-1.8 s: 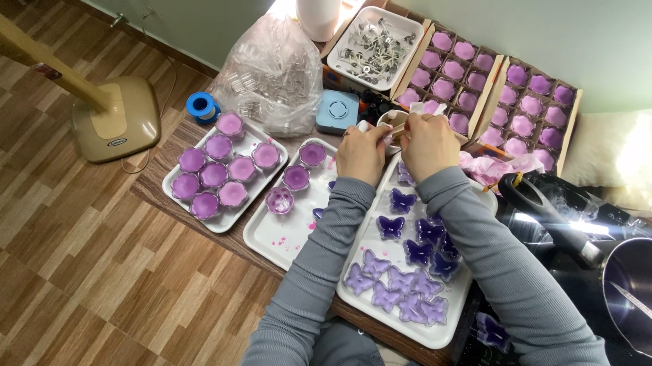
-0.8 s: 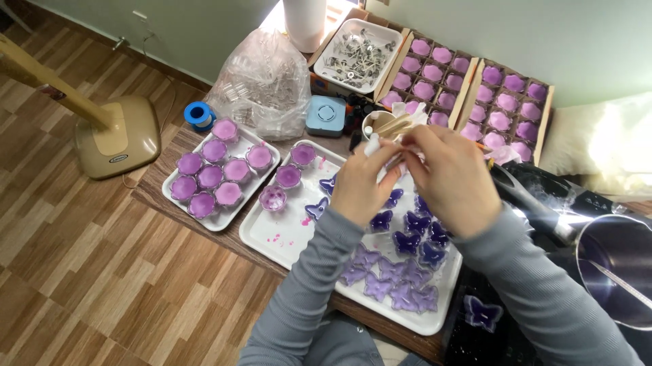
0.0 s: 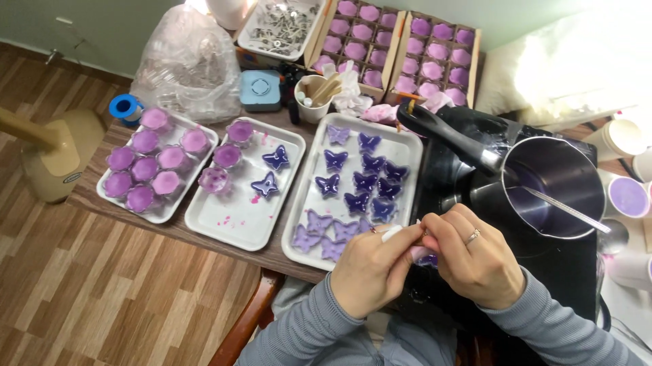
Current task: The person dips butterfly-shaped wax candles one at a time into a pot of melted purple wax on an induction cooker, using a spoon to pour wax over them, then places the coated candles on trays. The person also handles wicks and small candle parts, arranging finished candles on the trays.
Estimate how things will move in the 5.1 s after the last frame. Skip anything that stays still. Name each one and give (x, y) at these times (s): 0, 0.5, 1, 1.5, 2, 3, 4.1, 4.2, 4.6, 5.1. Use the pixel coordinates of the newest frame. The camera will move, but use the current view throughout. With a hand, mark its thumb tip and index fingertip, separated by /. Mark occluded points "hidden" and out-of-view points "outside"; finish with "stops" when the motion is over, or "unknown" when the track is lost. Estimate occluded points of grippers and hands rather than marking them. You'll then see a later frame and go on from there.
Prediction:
left hand: (422, 249)/(424, 226) (429, 240)/(432, 219) (433, 256)/(434, 270) (421, 226)/(433, 208) (428, 246)/(420, 278) (418, 235)/(425, 263) (310, 147)/(291, 117) (311, 144)/(291, 116) stops
right hand: (423, 228)/(428, 214) (438, 215)/(456, 233) (440, 238)/(455, 251) (445, 199)/(444, 223) (436, 227)/(454, 244) (425, 216)/(437, 225) (324, 89)/(319, 84) (326, 97)/(320, 94) (315, 105)/(317, 99) (320, 91)/(331, 82)

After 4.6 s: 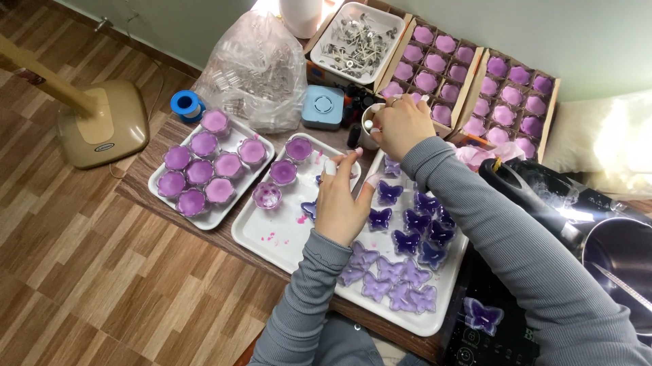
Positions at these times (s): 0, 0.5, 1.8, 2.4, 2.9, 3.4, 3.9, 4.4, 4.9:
dark purple butterfly candle: (483, 316) (483, 316) (483, 316) (484, 311) (465, 280) (356, 242) (302, 232) (296, 243) (291, 242)
small tube of purple glitter: hidden hidden (481, 319) (462, 305) (430, 288) (331, 262) (267, 245) (261, 242) (297, 246)
small translucent round tube cap: hidden hidden (487, 315) (466, 299) (434, 284) (334, 258) (269, 240) (262, 238) (300, 241)
left hand: (372, 181)/(358, 152) (375, 184)/(364, 153) (483, 325)/(479, 305) (464, 310)/(460, 291) (435, 298)/(431, 277) (332, 270)/(325, 249) (276, 251)/(263, 235) (273, 247)/(257, 232) (300, 255)/(294, 238)
right hand: (376, 136)/(378, 130) (399, 135)/(412, 126) (496, 349)/(505, 300) (492, 336)/(501, 295) (469, 303)/(482, 268) (361, 262)/(365, 230) (306, 248)/(303, 218) (302, 257)/(295, 232) (325, 243)/(322, 231)

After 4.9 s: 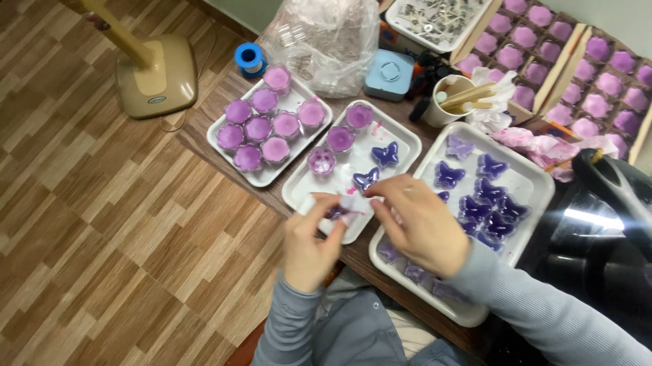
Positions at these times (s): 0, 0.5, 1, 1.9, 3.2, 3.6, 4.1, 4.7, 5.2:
blue-violet butterfly candle: (489, 239) (489, 239) (489, 239) (489, 239) (489, 239) (489, 239) (489, 239) (492, 246) (552, 302)
small tube of purple glitter: (343, 207) (413, 239) (502, 279) (498, 263) (554, 296) (561, 296) (567, 297) (571, 297) (611, 320)
small translucent round tube cap: (347, 202) (428, 235) (540, 280) (542, 295) hidden hidden hidden hidden (572, 300)
left hand: (346, 216)/(341, 199) (453, 259)/(461, 237) (492, 282)/(504, 271) (498, 277)/(499, 253) (473, 255)/(479, 227) (463, 249)/(469, 224) (465, 250)/(469, 224) (474, 257)/(466, 230) (519, 310)/(517, 279)
right hand: (374, 207)/(372, 195) (468, 243)/(487, 255) (535, 290)/(542, 270) (538, 304)/(550, 299) (537, 300)/(551, 283) (545, 302)/(559, 285) (549, 302)/(563, 285) (553, 303)/(568, 286) (592, 321)/(610, 309)

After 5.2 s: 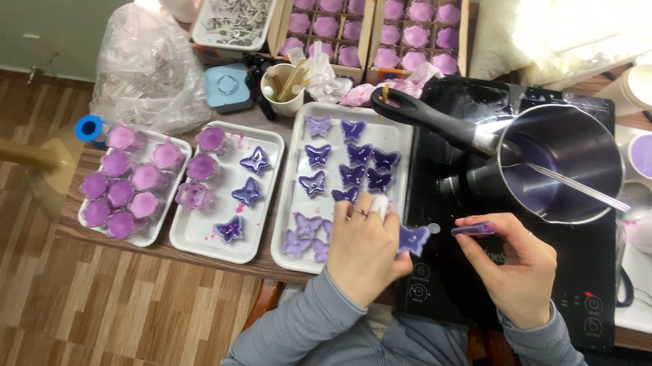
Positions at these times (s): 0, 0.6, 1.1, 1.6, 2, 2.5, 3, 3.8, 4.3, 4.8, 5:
blue-violet butterfly candle: (412, 240) (423, 245) (417, 230) (425, 235) (423, 235) (422, 236) (421, 236) (417, 234) (417, 236) stops
small tube of purple glitter: (473, 230) (473, 230) (481, 229) (466, 228) (455, 230) (447, 230) (446, 231) (452, 234) (457, 228) stops
left hand: (403, 257)/(388, 229) (415, 266)/(409, 222) (416, 253)/(404, 207) (422, 259)/(409, 209) (416, 258)/(402, 212) (416, 258)/(399, 213) (417, 259)/(400, 213) (411, 258)/(397, 211) (412, 262)/(396, 214) stops
right hand: (461, 238)/(467, 221) (463, 240)/(469, 222) (473, 234)/(479, 216) (469, 230)/(497, 211) (472, 230)/(475, 219) (473, 232)/(467, 216) (477, 235)/(468, 218) (482, 237)/(475, 222) (489, 229)/(481, 218) (495, 227)/(484, 214) (493, 226)/(484, 214)

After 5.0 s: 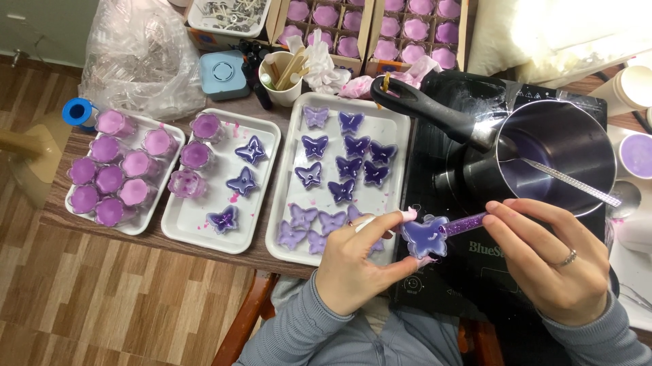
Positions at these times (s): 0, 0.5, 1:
right hand: (500, 225)/(492, 213) (484, 231)/(475, 216) (486, 233)/(478, 221)

